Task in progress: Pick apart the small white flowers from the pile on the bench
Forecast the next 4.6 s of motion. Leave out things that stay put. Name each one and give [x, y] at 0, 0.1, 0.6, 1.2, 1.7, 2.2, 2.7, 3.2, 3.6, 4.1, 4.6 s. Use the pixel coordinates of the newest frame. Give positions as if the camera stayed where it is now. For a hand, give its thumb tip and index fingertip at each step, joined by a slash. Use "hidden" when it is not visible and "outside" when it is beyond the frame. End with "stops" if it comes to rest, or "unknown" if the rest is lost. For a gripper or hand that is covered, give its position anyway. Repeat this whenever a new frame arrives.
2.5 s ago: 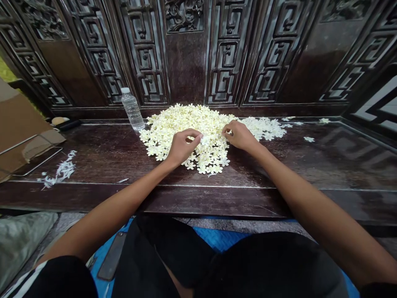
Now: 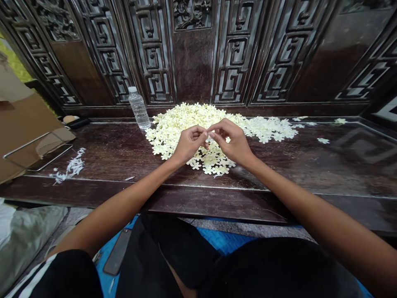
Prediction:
small white flower: hidden hidden [226, 126] [252, 121] hidden hidden hidden hidden hidden hidden hidden
small white flower: hidden hidden hidden hidden hidden [248, 115] [301, 145] stops
left hand: [214, 132]/[210, 136] [214, 132]/[209, 137] [210, 131]/[205, 138] [210, 132]/[205, 139] [210, 132]/[204, 138] [204, 127]/[200, 137] [205, 128]/[201, 137] [211, 134]/[209, 139] [210, 134]/[207, 140] [210, 130]/[205, 139] [210, 130]/[205, 138]
right hand: [208, 134]/[207, 134] [209, 135]/[210, 135] [226, 118]/[231, 123] [238, 114]/[241, 116] [208, 136]/[213, 138] [245, 116]/[250, 118] [207, 133]/[210, 140] [210, 132]/[215, 137] [208, 133]/[214, 139] [209, 133]/[212, 135] [209, 134]/[210, 136]

